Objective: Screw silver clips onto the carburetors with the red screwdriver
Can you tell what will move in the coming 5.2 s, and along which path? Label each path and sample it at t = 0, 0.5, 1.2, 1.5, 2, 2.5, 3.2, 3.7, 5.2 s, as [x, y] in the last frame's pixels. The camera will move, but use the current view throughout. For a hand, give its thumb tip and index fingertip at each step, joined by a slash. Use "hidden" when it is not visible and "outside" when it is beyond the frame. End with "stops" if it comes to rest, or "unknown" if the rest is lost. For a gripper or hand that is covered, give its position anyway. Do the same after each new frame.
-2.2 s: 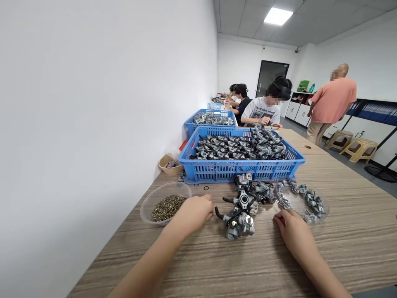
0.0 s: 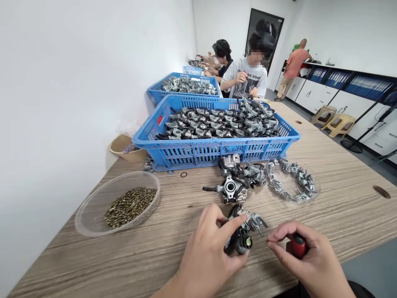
black and silver carburetor with clip: [241, 231] [243, 234] [244, 233] [244, 233] [244, 232] [243, 228] [237, 221] [232, 226] [232, 223]
red-handled screwdriver: [298, 246] [298, 250] [291, 257] [289, 256] [287, 255] [284, 254] [282, 241] [279, 212] [249, 199]
left hand: [238, 241]/[247, 216] [234, 247]/[248, 223] [235, 248]/[246, 222] [235, 247]/[247, 222] [235, 247]/[246, 220] [234, 244]/[245, 218] [234, 237]/[243, 211] [233, 233]/[239, 220] [240, 223]/[237, 228]
right hand: [270, 240]/[275, 242] [272, 237]/[280, 246] [267, 237]/[276, 254] [269, 237]/[273, 259] [267, 237]/[269, 255] [262, 234]/[264, 242] [273, 222]/[270, 229] [308, 134]/[344, 140] [266, 149]/[281, 163]

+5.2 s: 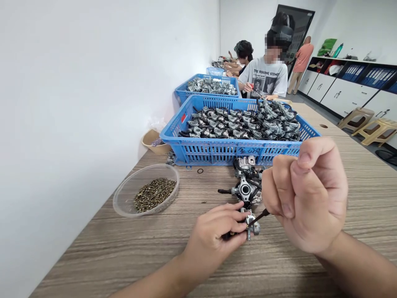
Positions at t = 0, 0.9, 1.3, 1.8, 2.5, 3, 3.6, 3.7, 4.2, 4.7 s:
red-handled screwdriver: [268, 211] [270, 210] [262, 194] [274, 215] [279, 196] [292, 201] [293, 204] [290, 200] [281, 189] [280, 191]
right hand: [292, 158]/[309, 176] [291, 153]/[303, 163] [262, 222]/[247, 204] [261, 230]/[263, 214] [263, 209]/[268, 202] [287, 209]/[278, 208] [299, 214]/[297, 220] [292, 211]/[288, 209] [274, 198]/[273, 190] [259, 207]/[278, 193]

